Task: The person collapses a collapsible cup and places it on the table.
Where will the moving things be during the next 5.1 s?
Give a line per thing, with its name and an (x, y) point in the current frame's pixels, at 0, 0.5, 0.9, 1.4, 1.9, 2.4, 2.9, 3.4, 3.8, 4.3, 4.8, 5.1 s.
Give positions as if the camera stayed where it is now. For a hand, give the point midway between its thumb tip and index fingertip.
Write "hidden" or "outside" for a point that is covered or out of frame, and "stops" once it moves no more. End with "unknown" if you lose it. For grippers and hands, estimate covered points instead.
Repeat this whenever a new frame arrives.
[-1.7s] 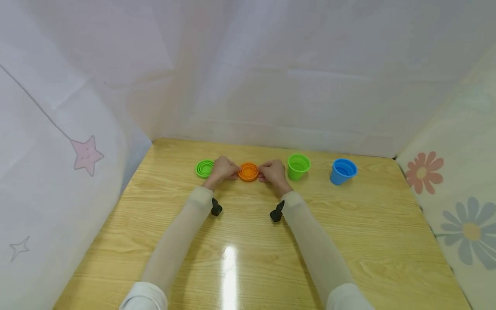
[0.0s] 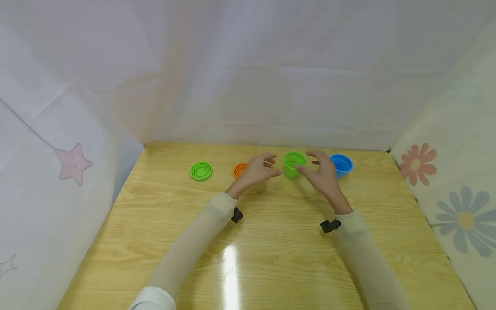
green collapsible cup: (294, 164) (294, 163) (293, 164) (287, 168) (272, 178) (263, 189) (260, 186) (259, 186) (261, 188) (263, 193) stops
left hand: (273, 164) (283, 165) (284, 164) (277, 168) (261, 178) (252, 189) (248, 185) stops
right hand: (294, 159) (293, 164) (292, 166) (286, 171) (271, 182) (263, 190) (259, 188) (258, 188) (261, 188) stops

